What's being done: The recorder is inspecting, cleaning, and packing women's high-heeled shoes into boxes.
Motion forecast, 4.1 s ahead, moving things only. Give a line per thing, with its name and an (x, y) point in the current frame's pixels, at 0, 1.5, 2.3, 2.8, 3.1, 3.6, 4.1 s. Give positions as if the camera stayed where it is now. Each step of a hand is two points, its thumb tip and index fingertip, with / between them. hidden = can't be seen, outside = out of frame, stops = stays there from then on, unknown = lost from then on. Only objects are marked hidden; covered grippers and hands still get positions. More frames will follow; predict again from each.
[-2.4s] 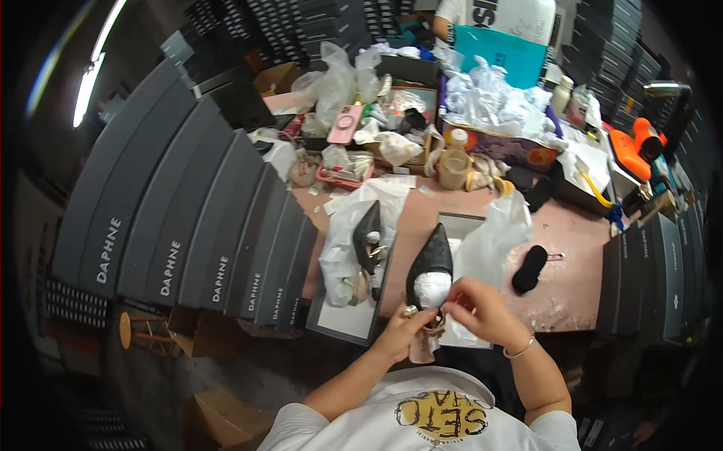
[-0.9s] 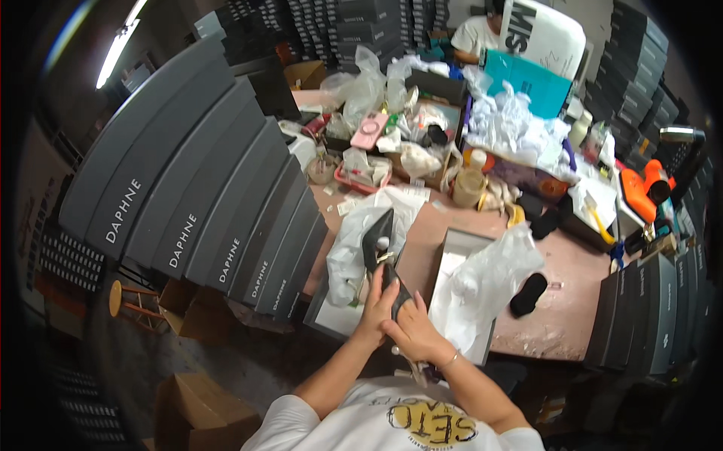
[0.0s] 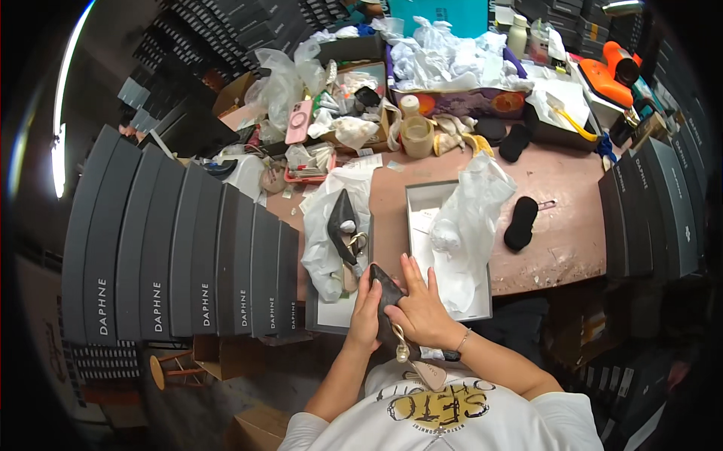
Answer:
black pointed high-heeled shoe: (395, 321) (412, 318) (399, 285) (399, 289) (395, 285) (407, 281) (378, 259)
crumpled white paper wad: (445, 237) (445, 237) (445, 237) (444, 224) (402, 284) (407, 274) hidden
left hand: (376, 281)/(381, 264) (390, 288)/(393, 269) (388, 303)/(397, 283) (384, 297)/(409, 295) (398, 303)/(398, 276) (407, 304)/(401, 270) (370, 262)/(404, 262)
right hand: (388, 313)/(400, 304) (394, 321)/(395, 283) (387, 291)/(393, 264) (439, 246)/(433, 225) (418, 296)/(405, 275) (407, 281)/(411, 245) (437, 282)/(435, 239)

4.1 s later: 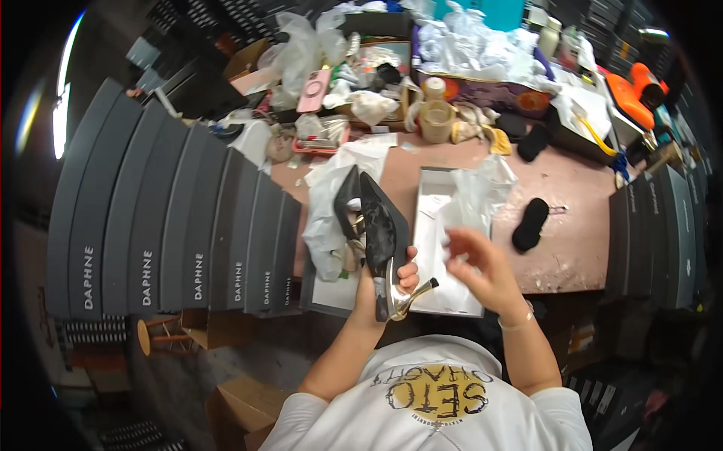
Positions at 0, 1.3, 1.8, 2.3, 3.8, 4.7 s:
black pointed high-heeled shoe: (384, 242) (375, 212) (361, 224) (360, 227) (417, 227) (470, 210)
black pointed high-heeled shoe: (349, 209) (349, 209) (349, 209) (349, 209) (349, 209) (339, 226)
black peanut-shaped sponge: (530, 224) (482, 253) (392, 285) (393, 329) (439, 282) (444, 290)
left hand: (375, 245)/(410, 249) (399, 228)/(404, 223) (352, 235)/(388, 232) (337, 244)/(373, 245) (394, 246)/(410, 242) (342, 226)/(358, 221)
right hand: (445, 273)/(447, 230) (484, 271)/(483, 239) (415, 304)/(396, 287) (417, 332)/(400, 310) (440, 309)/(434, 281) (453, 303)/(445, 276)

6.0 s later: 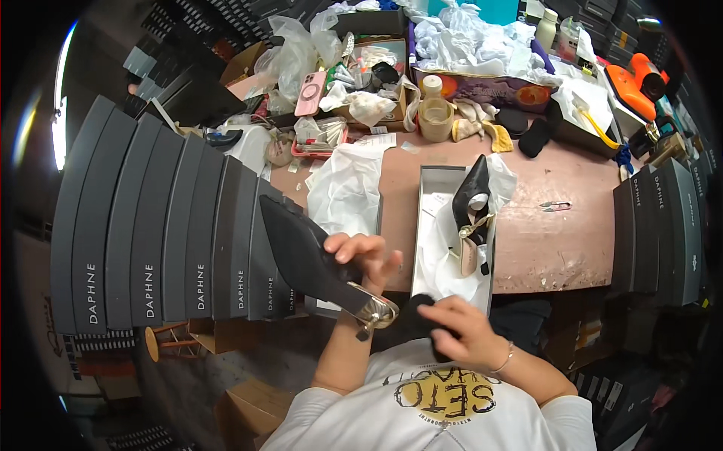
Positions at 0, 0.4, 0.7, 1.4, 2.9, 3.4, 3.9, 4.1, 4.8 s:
black pointed high-heeled shoe: (472, 211) (472, 211) (472, 211) (470, 209) (468, 240) (459, 267) (463, 296) (464, 295) (529, 232)
black pointed high-heeled shoe: (319, 265) (349, 250) (364, 257) (358, 227) (428, 258) (400, 243) (419, 301) (421, 298) (375, 287)
black peanut-shaped sponge: (423, 318) (398, 321) (492, 250) (541, 168) stops
left hand: (327, 254)/(322, 250) (359, 258)/(373, 260) (366, 254)/(402, 258) (356, 244)/(350, 233) (408, 284)/(406, 234) (390, 259)/(387, 240) (409, 254)/(426, 246) (409, 254)/(426, 247) (430, 294)/(441, 276)
right hand: (436, 334)/(423, 310) (419, 340)/(402, 318) (484, 278)/(479, 251) (471, 250)/(472, 215) (485, 295)/(486, 243) (470, 276)/(475, 253) (470, 262)/(454, 263) (472, 263)/(458, 264) (446, 328)/(423, 267)

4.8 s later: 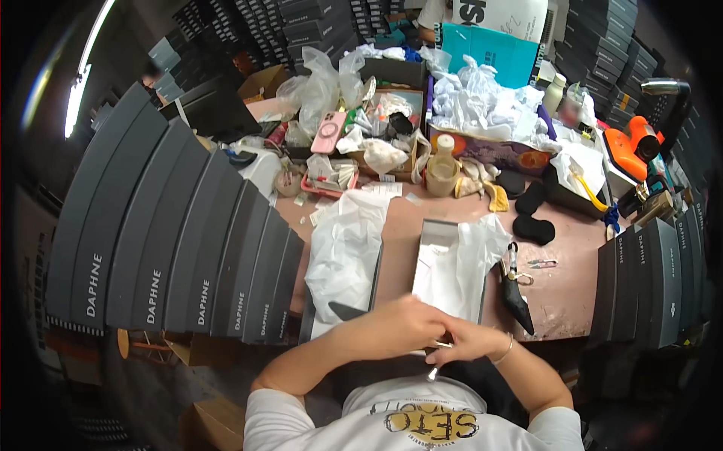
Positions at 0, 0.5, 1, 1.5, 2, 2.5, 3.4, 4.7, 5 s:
black pointed high-heeled shoe: (378, 325) (473, 291) (475, 295) (439, 267) (435, 257) (438, 254) (426, 296) (518, 303) (480, 298)
white shoe dust bag: (345, 250) (358, 230) (378, 232) (391, 206) (391, 206) (391, 206) (391, 206) (392, 186) (404, 192)
left hand: (427, 336)/(438, 320) (357, 197)/(357, 194) (389, 258)/(377, 254) (435, 277)/(446, 262) (427, 273)/(440, 266) (411, 251)/(445, 257) (403, 300)/(418, 298) (437, 197)/(429, 193) (434, 219)/(446, 207)
right hand: (437, 367)/(419, 312) (513, 319)/(496, 301) (512, 324)/(494, 302) (496, 292)/(492, 282) (530, 250)/(533, 239) (516, 190)/(518, 180) (429, 321)/(429, 315) (528, 344)/(509, 308) (497, 339)/(487, 294)

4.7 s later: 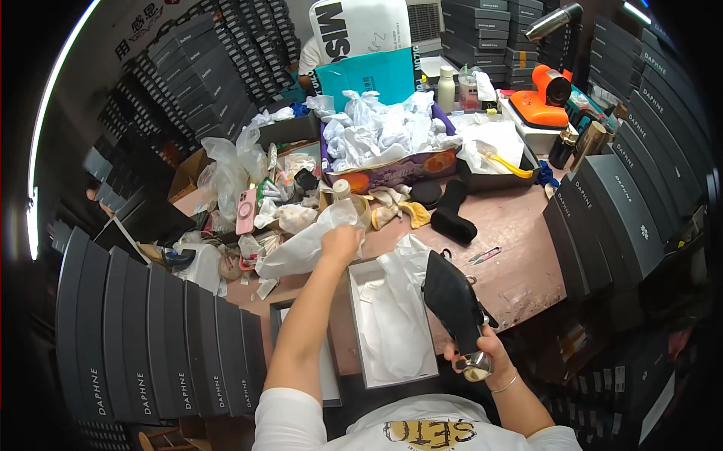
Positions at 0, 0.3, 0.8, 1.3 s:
black pointed high-heeled shoe: (456, 310) (410, 321) (417, 324) (375, 326)
white shoe dust bag: (311, 244) (317, 247) (307, 256) (330, 303)
left hand: (358, 236)/(351, 235) (359, 258)/(366, 244) (348, 267)/(341, 268) (318, 326)/(324, 309)
right hand: (479, 345)/(452, 316) (440, 353)/(418, 314) (438, 348)/(419, 314) (402, 314)/(380, 324)

